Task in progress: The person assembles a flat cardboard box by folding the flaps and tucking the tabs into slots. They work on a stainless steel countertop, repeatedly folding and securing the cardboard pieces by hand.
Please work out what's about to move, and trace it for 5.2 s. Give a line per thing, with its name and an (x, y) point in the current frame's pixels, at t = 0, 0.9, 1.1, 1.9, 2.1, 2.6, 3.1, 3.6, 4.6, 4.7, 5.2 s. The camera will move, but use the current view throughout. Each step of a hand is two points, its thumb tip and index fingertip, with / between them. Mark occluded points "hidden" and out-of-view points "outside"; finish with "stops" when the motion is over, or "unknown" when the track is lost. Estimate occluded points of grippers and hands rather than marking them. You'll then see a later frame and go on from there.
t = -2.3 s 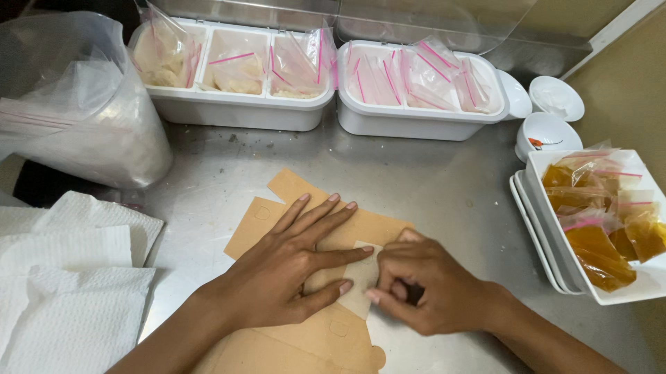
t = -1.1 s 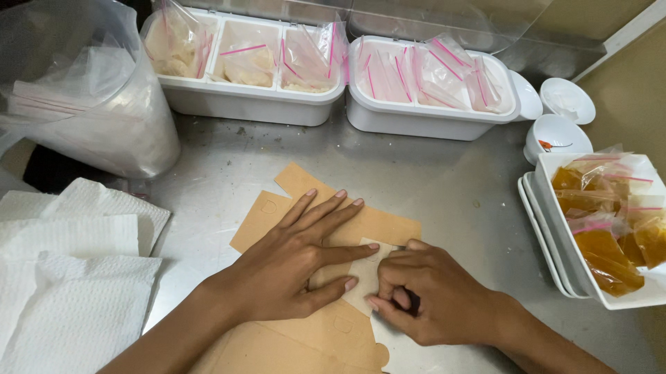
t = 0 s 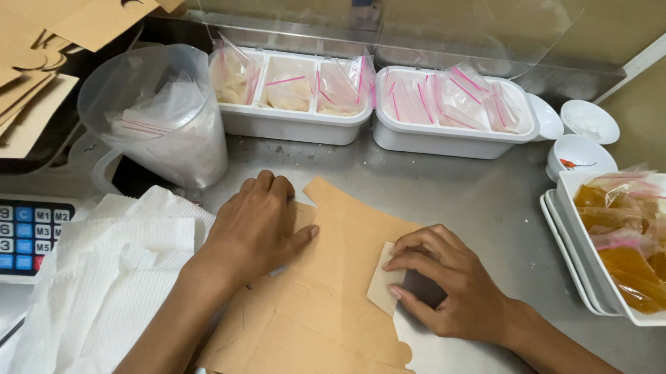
brown cardboard box blank: (317, 296) (397, 316) (400, 320) (401, 327) (400, 327) (400, 326) (400, 327) (404, 325) (404, 323) stops
left hand: (314, 234)/(288, 200) (349, 263)/(361, 242) (353, 268)/(374, 246) (356, 252)/(364, 207) (361, 269)/(367, 208) (355, 315)/(373, 207) (357, 252)/(361, 195) (358, 314)/(370, 203) (360, 301)/(369, 202) (358, 307)/(369, 204) (362, 263)/(365, 198)
right hand: (391, 285)/(389, 271) (404, 258)/(391, 238) (398, 274)/(374, 248) (391, 295)/(362, 274) stops

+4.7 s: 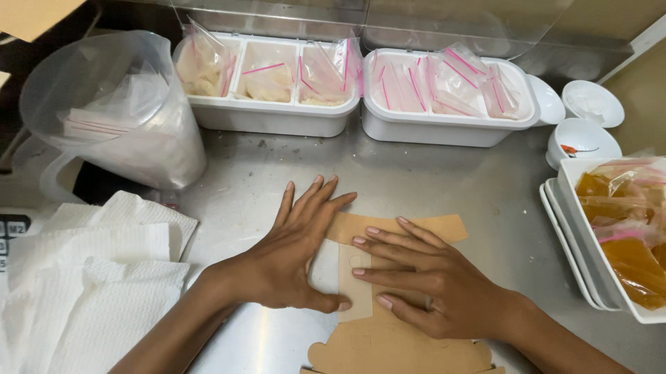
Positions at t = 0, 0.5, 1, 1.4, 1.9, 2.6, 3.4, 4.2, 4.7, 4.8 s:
brown cardboard box blank: (395, 326) (393, 326) (393, 341) (393, 337) (392, 334) (390, 337) stops
left hand: (348, 311)/(358, 201) (351, 266)/(353, 196) (338, 250)/(350, 198) (344, 259)/(357, 203) (346, 319)/(359, 207) (335, 257)/(348, 199) (349, 324)/(352, 201) (336, 261)/(349, 197) (345, 320)/(357, 204) (344, 334)/(360, 211)
right hand: (381, 298)/(354, 276) (380, 298)/(352, 275) (378, 312)/(349, 292) (378, 310)/(348, 288) (380, 309)/(350, 287) (377, 309)/(347, 287) (377, 309)/(348, 287) (378, 309)/(348, 289) (376, 310)/(347, 288) (383, 313)/(354, 285)

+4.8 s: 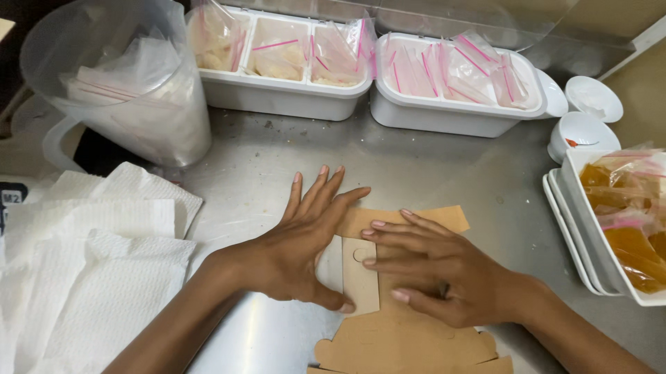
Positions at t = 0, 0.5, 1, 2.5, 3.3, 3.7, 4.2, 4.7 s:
brown cardboard box blank: (401, 322) (408, 318) (357, 292) (378, 218) (379, 190) (382, 195) (377, 212) (367, 249)
left hand: (352, 316)/(370, 194) (339, 286)/(348, 270) (332, 207)/(314, 199) (316, 202)/(297, 186) (333, 240)/(331, 225) (349, 225)/(323, 233) (398, 285)/(377, 250) (392, 313)/(381, 241)
right hand: (394, 295)/(365, 266) (451, 261)/(436, 262) (443, 236)/(428, 230) (423, 245)/(458, 253) (416, 241)/(413, 238) (441, 208)/(441, 212) (445, 192)/(436, 174) (431, 221)/(409, 220)

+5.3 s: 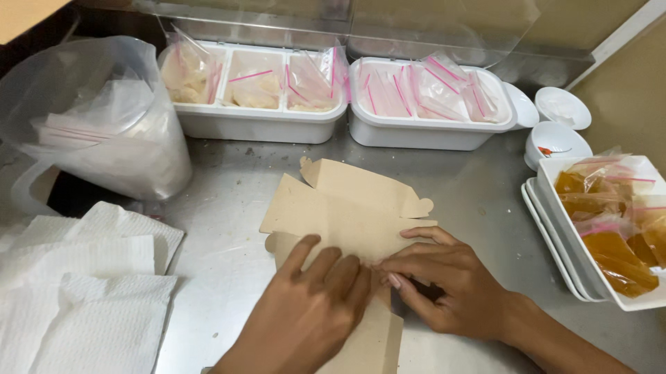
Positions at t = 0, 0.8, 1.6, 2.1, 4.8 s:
brown cardboard box blank: (343, 265) (325, 275) (324, 270) (324, 270) (325, 281)
left hand: (354, 275)/(354, 287) (374, 312)/(344, 304) (365, 278)/(369, 275) (363, 280)/(369, 281) unknown
right hand: (391, 277)/(380, 271) (384, 272)/(385, 271) (374, 294)/(372, 264) (381, 273)/(373, 252) (378, 291)/(366, 252)

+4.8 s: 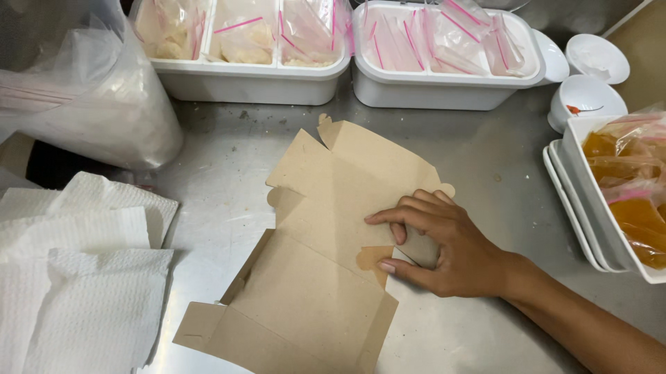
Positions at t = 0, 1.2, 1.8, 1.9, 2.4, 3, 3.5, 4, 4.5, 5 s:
brown cardboard box blank: (325, 255) (328, 241) stops
right hand: (381, 264)/(368, 224) (386, 245)/(370, 219) (377, 267)/(367, 225) (375, 275)/(366, 227) (381, 257)/(369, 226) (389, 246)/(369, 225) (375, 280)/(368, 230) (385, 249)/(368, 222) (378, 266)/(367, 224) (376, 277)/(365, 215)

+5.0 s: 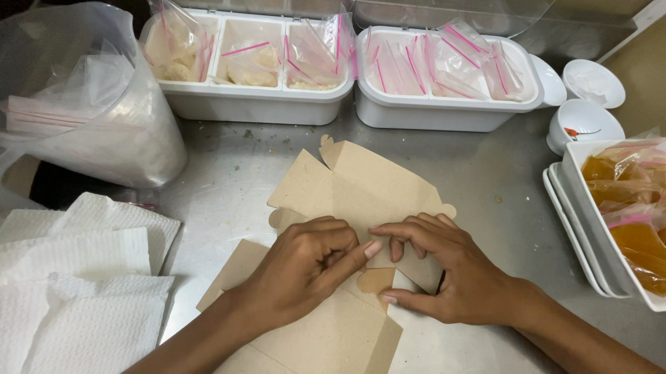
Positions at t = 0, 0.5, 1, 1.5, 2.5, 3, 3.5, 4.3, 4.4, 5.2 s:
brown cardboard box blank: (331, 264) (331, 263) (332, 265) (343, 271) (367, 318) (352, 297) (344, 306) (340, 302) (341, 302) (344, 307)
left hand: (375, 252)/(340, 271) (375, 271)/(367, 262) (376, 271)/(366, 257) (328, 233)/(298, 203) (378, 279)/(392, 281) (362, 283)/(349, 248) (366, 298)/(361, 262) (378, 332)/(373, 313) (379, 328)/(372, 314) (381, 321)/(368, 317)
right hand: (381, 299)/(370, 236) (386, 275)/(373, 237) (378, 310)/(371, 238) (378, 309)/(384, 243) (415, 251)/(404, 235) (426, 281)/(434, 286) (393, 302)/(383, 291) (393, 296)/(369, 230) (395, 305)/(368, 230) (397, 277)/(368, 234)

